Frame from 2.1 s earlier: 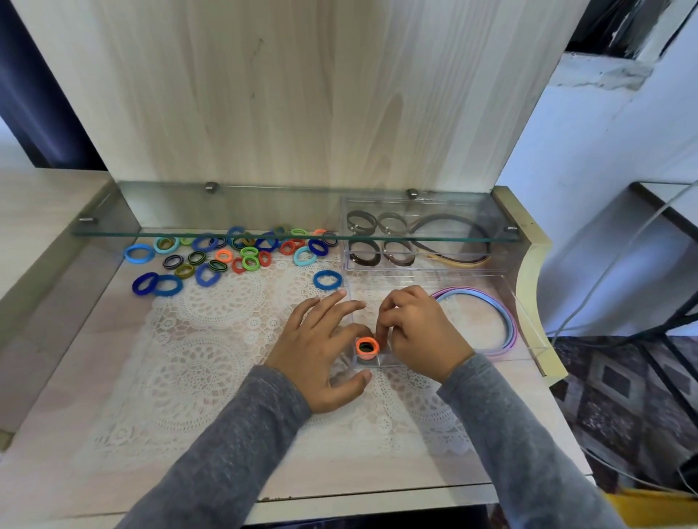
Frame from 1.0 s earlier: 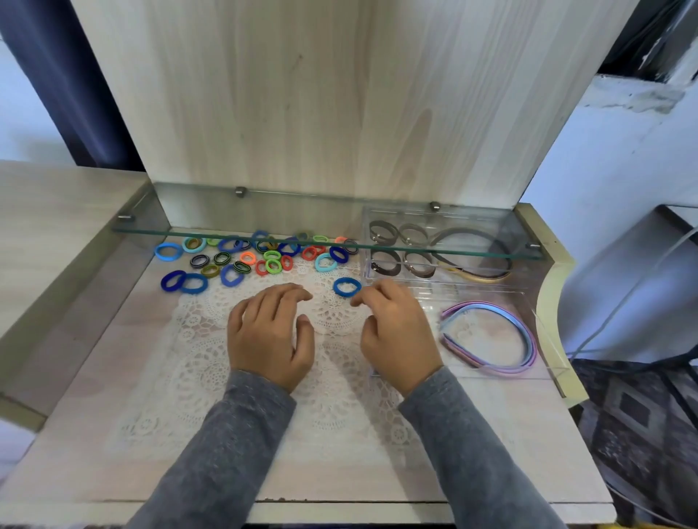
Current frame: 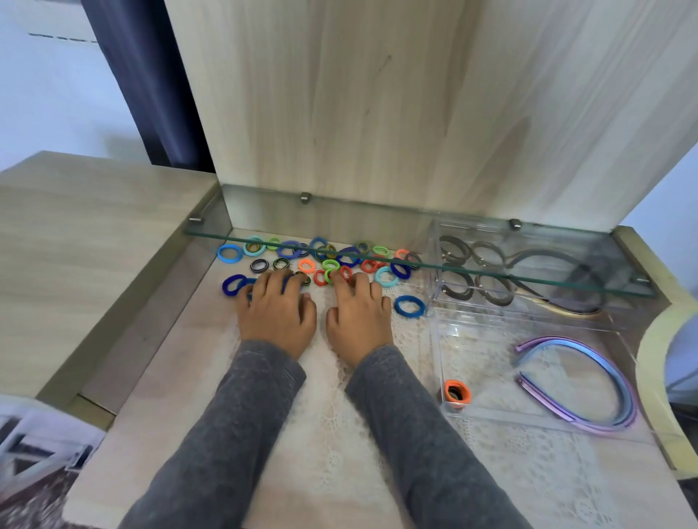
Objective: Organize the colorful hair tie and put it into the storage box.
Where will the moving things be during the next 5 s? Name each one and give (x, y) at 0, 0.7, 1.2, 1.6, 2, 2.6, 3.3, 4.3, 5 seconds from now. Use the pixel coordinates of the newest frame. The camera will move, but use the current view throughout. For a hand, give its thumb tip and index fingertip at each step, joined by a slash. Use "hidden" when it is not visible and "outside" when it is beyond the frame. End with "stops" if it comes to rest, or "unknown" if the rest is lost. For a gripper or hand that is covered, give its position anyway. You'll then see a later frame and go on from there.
black striped hair tie: (303, 279) (321, 318) (322, 332) (322, 332) (322, 332) (322, 332) hidden hidden hidden
lime green hair tie: (330, 276) (346, 301) (321, 324) stops
red hair tie: (346, 273) (346, 273) (346, 273) (346, 273) (343, 274) (346, 287) (318, 321) (322, 326) (322, 326)
olive green hair tie: (269, 277) (269, 277) (269, 277) (269, 277) (269, 277) (272, 279) (278, 284) (325, 319) (319, 323)
left hand: (302, 300)/(295, 284) (313, 325)/(313, 323) (293, 329)/(300, 319) (282, 326)/(283, 308) (276, 311)/(273, 292) (268, 289)/(267, 278) (271, 292)/(272, 289) (317, 329)/(320, 316) (289, 315)/(292, 280)
right hand: (335, 304)/(338, 269) (352, 308)/(355, 305) (336, 327)/(329, 324) (342, 336)/(325, 325) (357, 309)/(349, 270) (348, 292)/(351, 289) (332, 325)/(325, 323) (351, 326)/(335, 305) (332, 342)/(322, 327)

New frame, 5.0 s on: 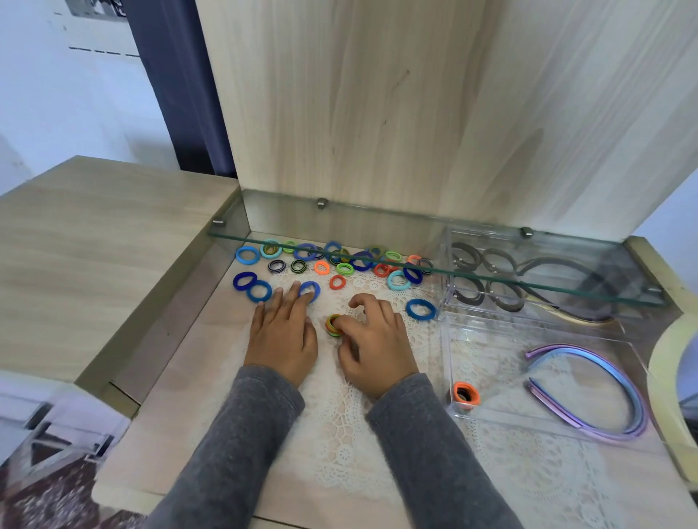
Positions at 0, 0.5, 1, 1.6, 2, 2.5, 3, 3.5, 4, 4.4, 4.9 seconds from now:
lime green hair tie: (333, 332) (340, 337) (351, 342) (435, 356) (479, 375) (479, 387) hidden hidden hidden hidden hidden
red hair tie: (333, 328) (340, 335) (352, 341) (442, 356) (489, 375) hidden hidden hidden hidden hidden hidden
olive green hair tie: (334, 324) (341, 329) (352, 335) (440, 347) (486, 366) (487, 380) (492, 398) (497, 400) (502, 402) (489, 398) (494, 401)
left hand: (304, 315)/(307, 282) (310, 323)/(322, 299) (327, 349)/(349, 328) (411, 360)/(439, 333) (458, 371)/(484, 351) (468, 393)/(489, 358) (468, 419)/(485, 376) (466, 437)/(491, 402) (466, 438)/(494, 401) (477, 427)/(476, 374) (468, 398)/(468, 364)
right hand: (345, 343)/(336, 328) (339, 329)/(336, 324) (352, 334)/(347, 328) (437, 352)/(432, 342) (482, 370)/(476, 360) (485, 381)/(469, 370) (514, 391)/(471, 383) (511, 394)/(483, 397) (539, 381)/(495, 376) (516, 397)/(491, 396) (529, 384)/(494, 380)

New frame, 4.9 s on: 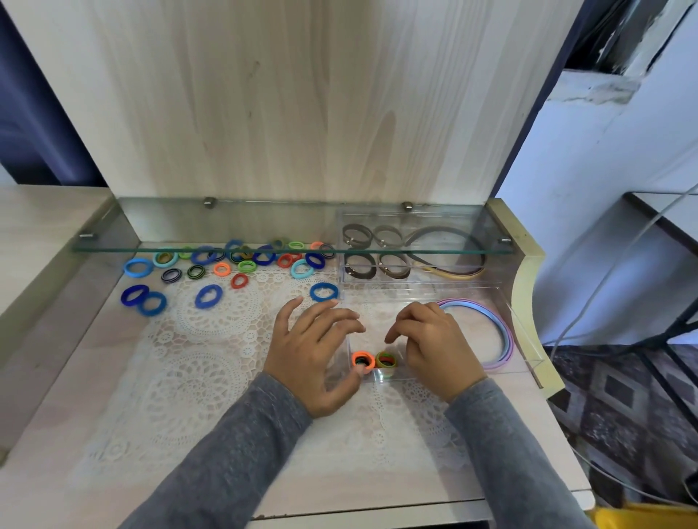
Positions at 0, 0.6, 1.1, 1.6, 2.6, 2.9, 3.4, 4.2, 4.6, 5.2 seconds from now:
red hair tie: (239, 280) (239, 280) (239, 280) (233, 290) (213, 307) stops
dark green striped hair tie: (196, 272) (196, 272) (196, 272) (192, 275) (197, 290) (218, 291) (236, 306) (231, 313) stops
red hair tie: (285, 261) (285, 261) (285, 261) (285, 261) (280, 266) (265, 286) (264, 295) (260, 293) (229, 311) (232, 313)
left hand: (360, 362)/(361, 331) (208, 315)/(199, 299) (189, 293)/(179, 273) (196, 291)/(187, 274) (196, 298)/(188, 291) (212, 300)/(212, 294) (227, 318)/(231, 311) (226, 325)/(230, 315) (183, 302)/(182, 286) (177, 277)/(167, 276)
right hand: (415, 338)/(389, 342) (260, 336)/(257, 303) (248, 318)/(248, 268) (243, 309)/(238, 290) (271, 286)/(281, 271) (265, 295)/(270, 289) (264, 301)/(268, 298) (260, 298)/(264, 295) (228, 313)/(232, 302) (254, 292)/(258, 280)

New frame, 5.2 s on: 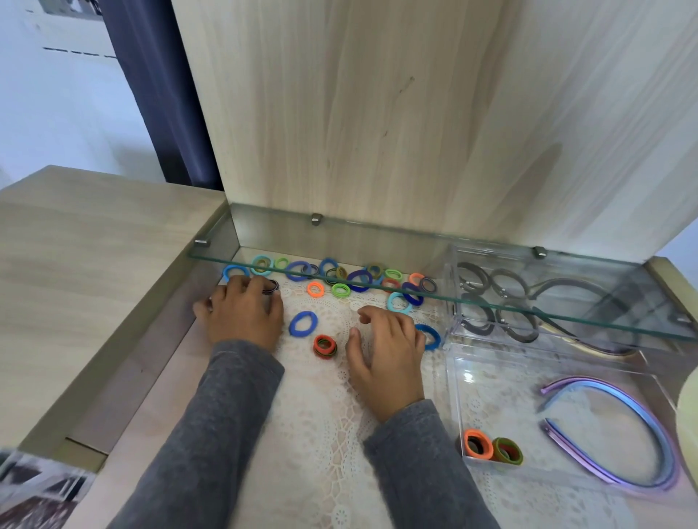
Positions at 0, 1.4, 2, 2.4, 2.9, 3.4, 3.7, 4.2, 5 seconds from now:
red hair tie: (325, 352) (325, 352) (327, 369) (339, 396) (426, 423) (562, 460) (574, 480) hidden hidden
red hair tie: (325, 345) (325, 345) (328, 352) (338, 371) (410, 388) (521, 417) (531, 436) hidden hidden
navy striped hair tie: (269, 286) (326, 340) (329, 345) (341, 368) (414, 385) (528, 415) (538, 431) (540, 458) (543, 460)
left hand: (272, 291)/(261, 288) (291, 333)/(298, 307) (292, 332)/(304, 298) (307, 365)/(335, 345) (375, 391)/(406, 363) (486, 410)/(520, 393) (497, 410)/(527, 396) (498, 441)/(529, 436) (499, 461)/(538, 451)
right hand: (355, 329)/(357, 313) (343, 361)/(327, 339) (325, 356)/(325, 342) (335, 370)/(337, 360) (407, 391)/(404, 375) (517, 428)/(512, 406) (530, 441)/(519, 424) (567, 448)/(510, 436) (592, 439)/(534, 439)

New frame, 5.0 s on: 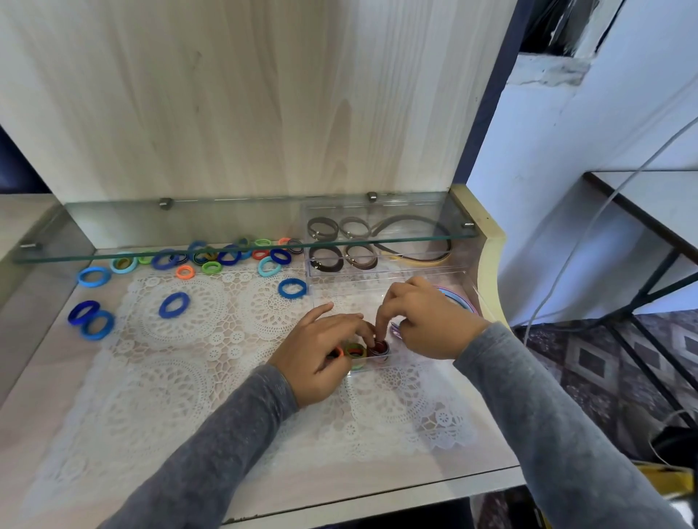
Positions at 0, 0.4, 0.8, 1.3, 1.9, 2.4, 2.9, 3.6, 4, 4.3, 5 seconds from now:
lime green hair tie: (212, 267) (212, 267) (212, 267) (212, 267) (212, 267) (212, 267) (212, 267) (212, 267) (212, 267) (206, 267) (191, 288)
left hand: (342, 358)/(373, 343) (362, 323)/(366, 335) (361, 321)/(366, 338) (341, 321)/(353, 339) (339, 323)/(356, 338) (318, 324)/(336, 336) (294, 322)/(310, 315) (172, 327)/(161, 301) (138, 313)/(120, 292) (140, 304)/(134, 287) (167, 282)/(180, 284)
right hand: (409, 322)/(372, 336) (402, 326)/(396, 341) (397, 327)/(384, 339) (400, 324)/(368, 323) (390, 330)/(363, 331) (399, 333)/(376, 338) (367, 320)/(335, 314) (222, 327)/(226, 294) (218, 303)/(220, 271) (216, 286)/(216, 256) (233, 276)/(237, 260)

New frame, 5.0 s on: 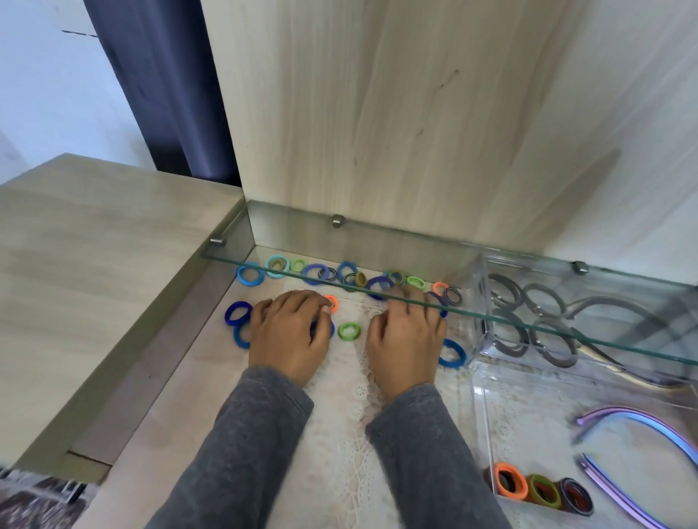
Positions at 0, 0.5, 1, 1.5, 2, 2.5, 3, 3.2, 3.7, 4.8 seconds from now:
orange hair tie: (330, 304) (334, 314) (322, 320) (353, 328) stops
red hair tie: hidden hidden (380, 307) (372, 314) (367, 315) (351, 325) stops
olive green hair tie: (360, 279) (360, 279) (360, 279) (360, 279) (360, 279) (360, 279) (361, 281) (360, 281) (352, 297) (357, 323)
left hand: (321, 308)/(328, 308) (331, 324)/(329, 320) (325, 332)/(321, 328) (348, 338)/(349, 334) (341, 329)/(349, 316) (332, 289)/(337, 278) (349, 285)/(361, 278) (349, 288)/(358, 284) (342, 305)/(347, 298) (328, 316)/(334, 302)
right hand: (385, 318)/(390, 299) (407, 316)/(414, 299) (388, 319)/(387, 312) (379, 325)/(378, 317) (377, 321)/(373, 319) (360, 332)/(360, 328) (392, 326)/(388, 318) (391, 325)/(388, 320) (391, 325)/(388, 318) (378, 334)/(367, 316)

